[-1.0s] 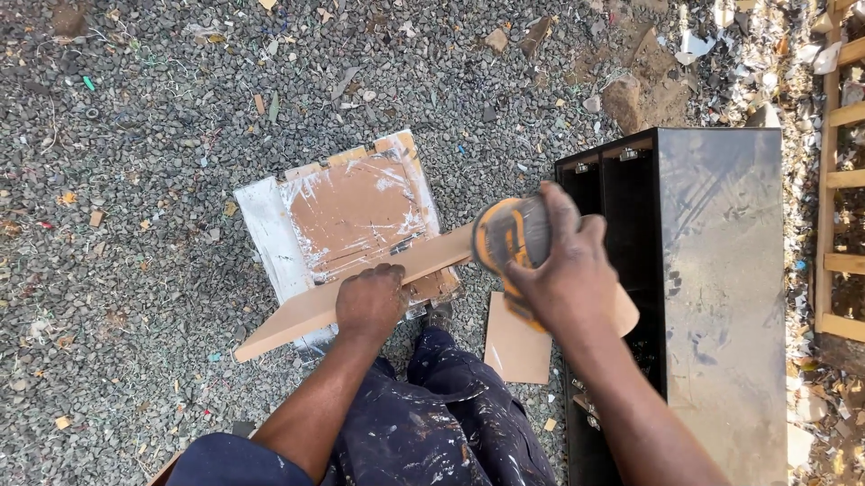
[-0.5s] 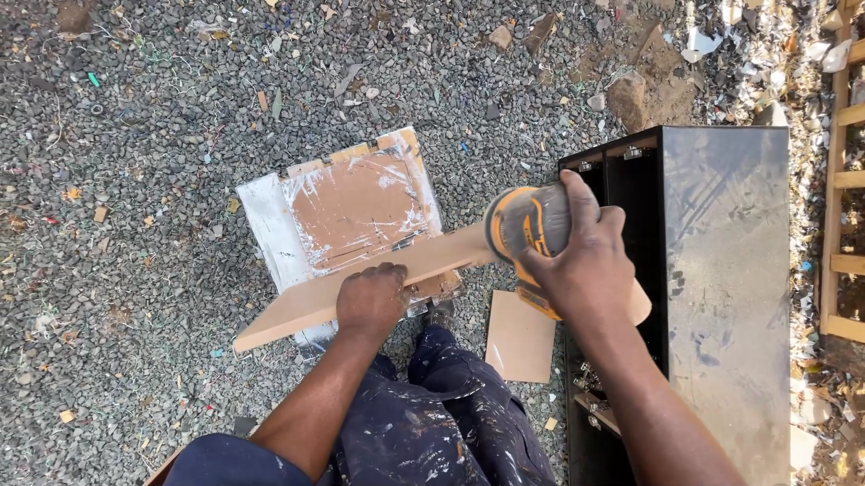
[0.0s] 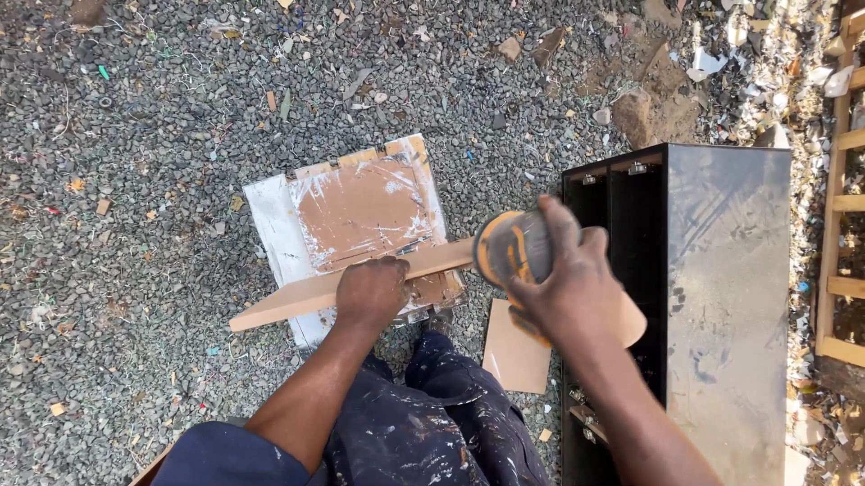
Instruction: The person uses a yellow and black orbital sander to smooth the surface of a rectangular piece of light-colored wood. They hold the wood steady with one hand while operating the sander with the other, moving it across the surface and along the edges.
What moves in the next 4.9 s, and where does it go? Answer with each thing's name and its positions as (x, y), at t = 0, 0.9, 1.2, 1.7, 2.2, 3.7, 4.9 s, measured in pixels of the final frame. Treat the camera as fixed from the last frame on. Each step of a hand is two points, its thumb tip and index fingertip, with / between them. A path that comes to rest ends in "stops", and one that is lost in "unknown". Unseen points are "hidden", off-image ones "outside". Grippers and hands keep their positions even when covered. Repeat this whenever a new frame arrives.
yellow and black orbital sander: (531, 259) (527, 253) (589, 252) (505, 276) (625, 273) (527, 288) (509, 269)
left hand: (402, 285)/(403, 281) (401, 285)/(399, 282) (399, 284)/(398, 284) (403, 278)/(396, 278) (399, 266)/(388, 274) (391, 271)/(396, 275) (389, 261)/(396, 270)
right hand: (513, 283)/(543, 197) (509, 274)/(544, 192) (583, 261)/(632, 186) (479, 300)/(518, 223) (626, 278)/(689, 208) (514, 311)/(540, 225) (494, 298)/(538, 222)

